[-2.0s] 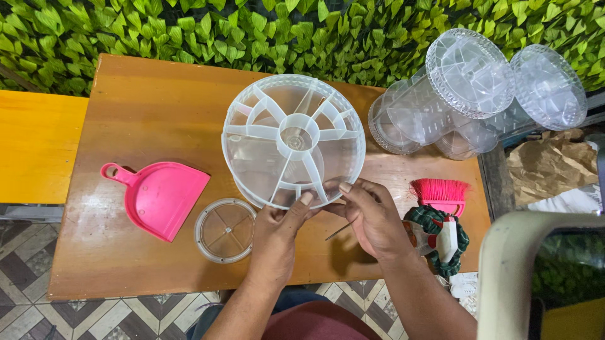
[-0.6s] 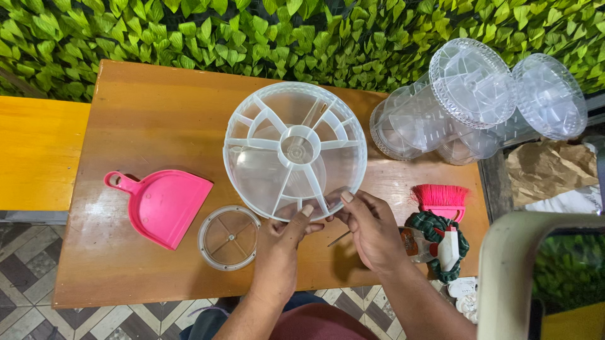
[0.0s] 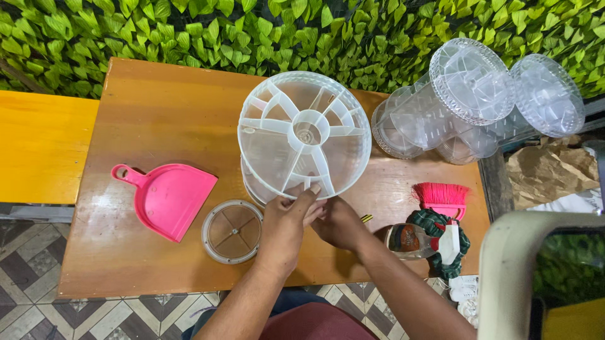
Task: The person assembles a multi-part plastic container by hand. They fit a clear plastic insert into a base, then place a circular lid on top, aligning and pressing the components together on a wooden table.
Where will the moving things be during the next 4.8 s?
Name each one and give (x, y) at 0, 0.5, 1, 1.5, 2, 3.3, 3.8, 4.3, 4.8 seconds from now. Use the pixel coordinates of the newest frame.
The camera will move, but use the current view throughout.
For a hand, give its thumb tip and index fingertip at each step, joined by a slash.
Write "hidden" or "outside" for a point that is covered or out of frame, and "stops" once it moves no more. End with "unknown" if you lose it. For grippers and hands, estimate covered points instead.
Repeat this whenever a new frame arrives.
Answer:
clear plastic tiered organizer with spoked top: (302, 140) (292, 131) (287, 131) (289, 131) (295, 132) (303, 134) (304, 134) (299, 133) (299, 131)
left hand: (311, 190)/(318, 187) (298, 171)/(303, 174) (298, 171)/(299, 171) (267, 151)/(214, 130) (271, 135)/(241, 106) (266, 140)/(253, 104) (269, 143)/(256, 106) (156, 179)/(157, 175) (151, 219)/(147, 218)
right hand: (317, 220)/(306, 210) (305, 207)/(298, 189) (324, 132)/(350, 87) (328, 134)/(348, 91) (338, 130)/(346, 98) (315, 183)/(321, 176) (379, 128)/(380, 112) (335, 150)/(345, 116) (336, 150)/(347, 118)

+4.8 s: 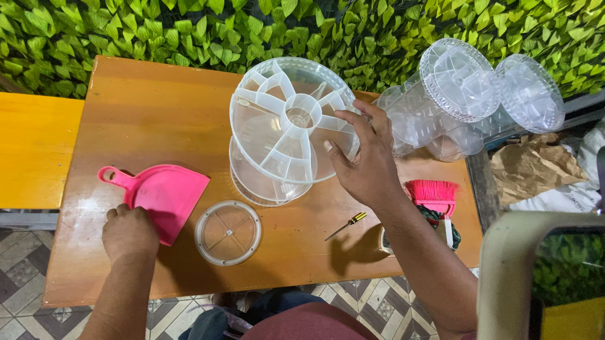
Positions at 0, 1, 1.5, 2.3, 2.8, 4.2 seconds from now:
left hand: (142, 222)/(138, 222) (333, 155)/(326, 152) (274, 170)/(274, 203) (301, 178)/(315, 185) stops
right hand: (329, 147)/(339, 115) (348, 162)/(342, 151) (321, 158)/(323, 154) (323, 171)/(317, 166) (328, 176)/(317, 170) (322, 187)/(318, 178)

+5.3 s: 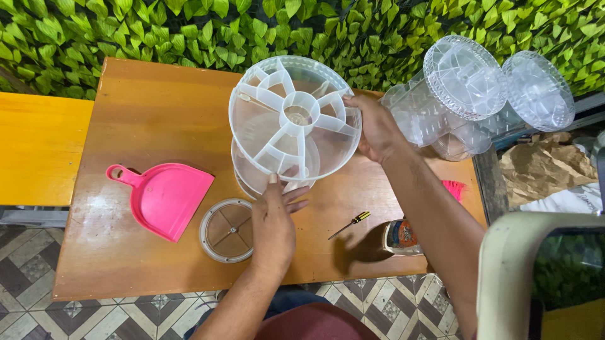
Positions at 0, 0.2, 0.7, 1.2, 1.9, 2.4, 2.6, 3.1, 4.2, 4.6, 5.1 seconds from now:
clear plastic tiered organizer with spoked top: (293, 127) (292, 126) (284, 119) (287, 118) (296, 115) (297, 116) (297, 116) (297, 116) (297, 116) (297, 116) (279, 116)
left hand: (271, 177)/(294, 171) (254, 161)/(283, 173) (217, 118)/(240, 144) (244, 136)/(249, 132) (239, 94)/(245, 92) (163, 164)/(166, 163) (142, 200)/(140, 191) (139, 211)/(135, 201) (154, 199)/(157, 194) (261, 200)/(256, 188) (305, 157)/(309, 153)
right hand: (348, 95)/(328, 99) (353, 113)/(329, 117) (367, 131)/(348, 154) (332, 147)/(326, 136) (325, 159)/(319, 153) (320, 188)/(322, 186) (265, 208)/(267, 206) (147, 203)/(145, 196) (175, 198)/(172, 193) (291, 198)/(290, 195) (313, 167)/(311, 161)

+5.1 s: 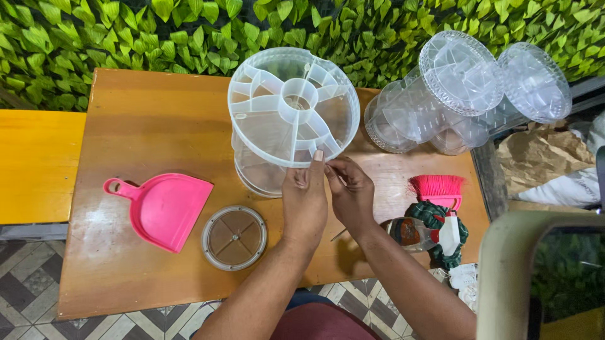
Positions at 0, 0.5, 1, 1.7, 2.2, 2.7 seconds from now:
left hand: (319, 157)/(323, 153) (306, 154)/(315, 152) stops
right hand: (326, 169)/(324, 163) (317, 180)/(315, 173) (323, 185)/(326, 176) (334, 151)/(329, 148) (347, 161)/(331, 156) (336, 167)/(331, 159)

